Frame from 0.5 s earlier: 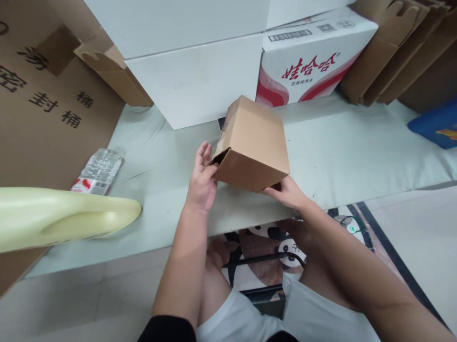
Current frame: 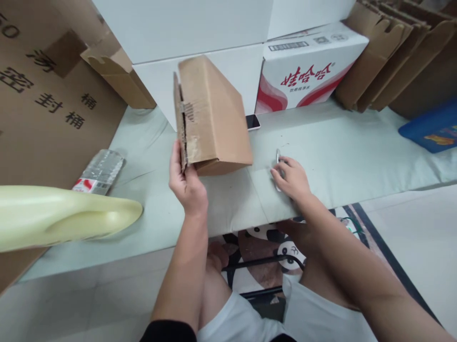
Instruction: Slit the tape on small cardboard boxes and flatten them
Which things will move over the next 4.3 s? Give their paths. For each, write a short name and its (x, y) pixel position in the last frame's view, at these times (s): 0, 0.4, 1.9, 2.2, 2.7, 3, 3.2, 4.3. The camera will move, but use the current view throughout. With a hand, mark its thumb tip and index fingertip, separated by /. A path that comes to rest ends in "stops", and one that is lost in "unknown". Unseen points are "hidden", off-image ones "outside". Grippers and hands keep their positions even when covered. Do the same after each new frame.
small brown cardboard box: (213, 119) (205, 119) (210, 133) (229, 154) (234, 149) (241, 151) (243, 153) (231, 174)
white utility knife: (278, 169) (292, 169) (303, 173) (278, 174) stops
left hand: (191, 161)/(178, 140) (205, 167)/(192, 142) (177, 159)/(175, 151) (196, 168)/(169, 157) (201, 163)/(209, 170) (225, 172)/(222, 159) (220, 170)/(216, 159) (189, 163)/(189, 162)
right hand: (273, 171)/(272, 168) (290, 166)/(293, 150) (289, 169)/(289, 161) (291, 172)/(283, 158) (262, 189)/(255, 169) (262, 181)/(260, 158) (262, 179)/(268, 158) (287, 160)/(286, 148)

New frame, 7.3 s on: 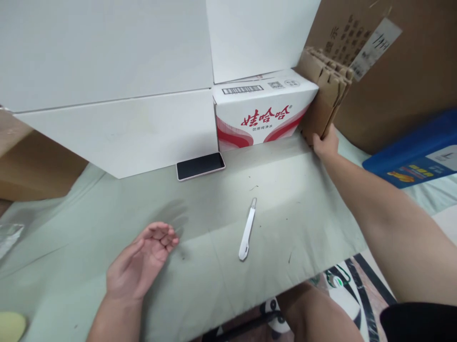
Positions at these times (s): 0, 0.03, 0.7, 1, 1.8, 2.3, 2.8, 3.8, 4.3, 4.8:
small brown cardboard box: (36, 163) (36, 163) (36, 163) (36, 163) (132, 224) (198, 239) (204, 239) (192, 197) (193, 215) (199, 213)
left hand: (145, 236)/(162, 228) (145, 237)/(162, 229) (46, 310)/(49, 313) outside outside outside/(21, 291) (63, 277)/(60, 256) (107, 245)/(148, 244) (125, 268)/(131, 237) (158, 275)/(173, 252)
right hand: (314, 135)/(322, 122) (311, 137)/(321, 123) (250, 116)/(243, 89) outside outside outside (204, 313)/(204, 261) (196, 327)/(185, 260) (205, 292)/(199, 282) (244, 236)/(244, 223)

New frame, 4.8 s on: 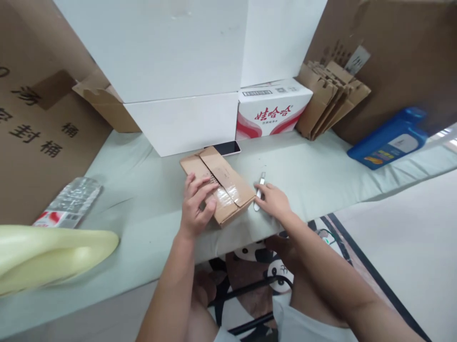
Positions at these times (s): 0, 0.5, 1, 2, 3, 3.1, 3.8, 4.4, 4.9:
small brown cardboard box: (218, 185) (221, 183) (218, 183) (221, 183) (225, 177) (225, 178) (230, 173) (230, 179) (226, 198)
white utility knife: (259, 191) (287, 181) (279, 200) (285, 222) (270, 180) stops
left hand: (211, 196)/(218, 186) (213, 195)/(222, 186) (212, 196)/(218, 188) (211, 194)/(215, 184) (229, 203)/(208, 170) (216, 194)/(201, 168) (204, 189)/(193, 179) (202, 191)/(203, 186) (187, 184)/(188, 183)
right hand: (256, 194)/(255, 188) (288, 190)/(280, 169) (258, 195)/(255, 192) (263, 213)/(267, 222) (242, 202)/(242, 181) (243, 199)/(243, 181) (249, 200)/(256, 167) (264, 184)/(269, 166) (271, 186)/(262, 181)

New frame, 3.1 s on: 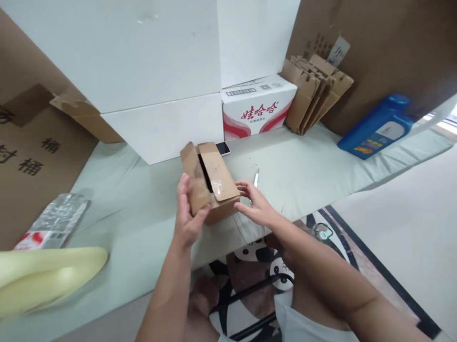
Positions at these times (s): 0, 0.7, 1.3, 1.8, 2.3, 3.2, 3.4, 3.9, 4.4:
small brown cardboard box: (211, 182) (217, 177) (217, 183) (215, 202) (217, 210) (239, 173) (400, 138) (350, 112) (324, 99)
left hand: (203, 200)/(185, 175) (193, 195)/(182, 186) (189, 197)/(191, 192) (175, 191)/(177, 190) (169, 191)/(175, 194) (143, 197)/(156, 186) (145, 196)/(156, 190) (154, 192)/(166, 188) (165, 186)/(174, 184)
right hand: (231, 203)/(231, 184) (237, 202)/(245, 168) (252, 185)/(258, 165) (259, 186)/(250, 182) (263, 181)/(261, 171) (282, 186)/(274, 178) (398, 182)/(410, 188) unknown

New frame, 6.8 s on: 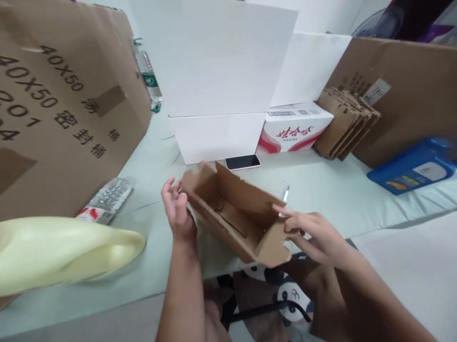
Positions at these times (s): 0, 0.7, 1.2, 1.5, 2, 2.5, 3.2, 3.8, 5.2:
small brown cardboard box: (236, 215) (249, 210) (237, 193) (259, 189) (257, 199) (255, 202) (255, 201) (252, 202) (241, 187)
white utility knife: (286, 196) (286, 196) (286, 196) (286, 196) (286, 196) (284, 199) (335, 222) (300, 237) (284, 191)
left hand: (182, 192)/(175, 180) (217, 192)/(213, 182) (188, 188)/(194, 185) (224, 195)/(233, 210) (235, 201)/(232, 187) (241, 208)/(248, 198) (242, 208)/(248, 197) (241, 209)/(245, 189) (221, 196)/(223, 184)
right hand: (287, 231)/(285, 237) (280, 223)/(270, 208) (282, 214)/(262, 201) (285, 225)/(279, 197) (274, 226)/(263, 210) (281, 206)/(277, 203) (324, 216)/(325, 217) (288, 228)/(278, 229) (277, 210)/(270, 197)

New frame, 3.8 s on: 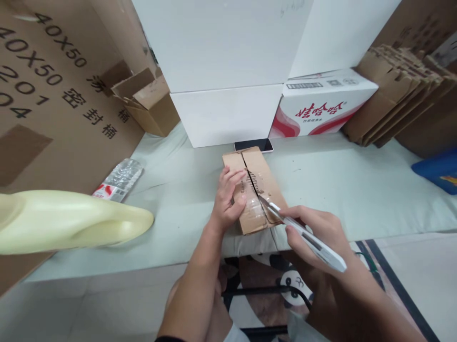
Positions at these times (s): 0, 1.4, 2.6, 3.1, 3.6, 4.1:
small brown cardboard box: (253, 190) (241, 171) (254, 167) (251, 167) (255, 170) (258, 171)
white utility knife: (306, 236) (295, 179) (295, 179) (295, 179) (295, 179) hidden
left hand: (242, 196)/(248, 174) (222, 181)/(226, 168) (214, 176)/(212, 166) (214, 175)/(204, 164) (221, 185)/(223, 188) (227, 183)/(228, 187)
right hand: (292, 223)/(281, 222) (285, 200)/(279, 185) (281, 200)/(287, 185) (281, 198)/(285, 185) (277, 210)/(281, 182) (284, 200)/(293, 177)

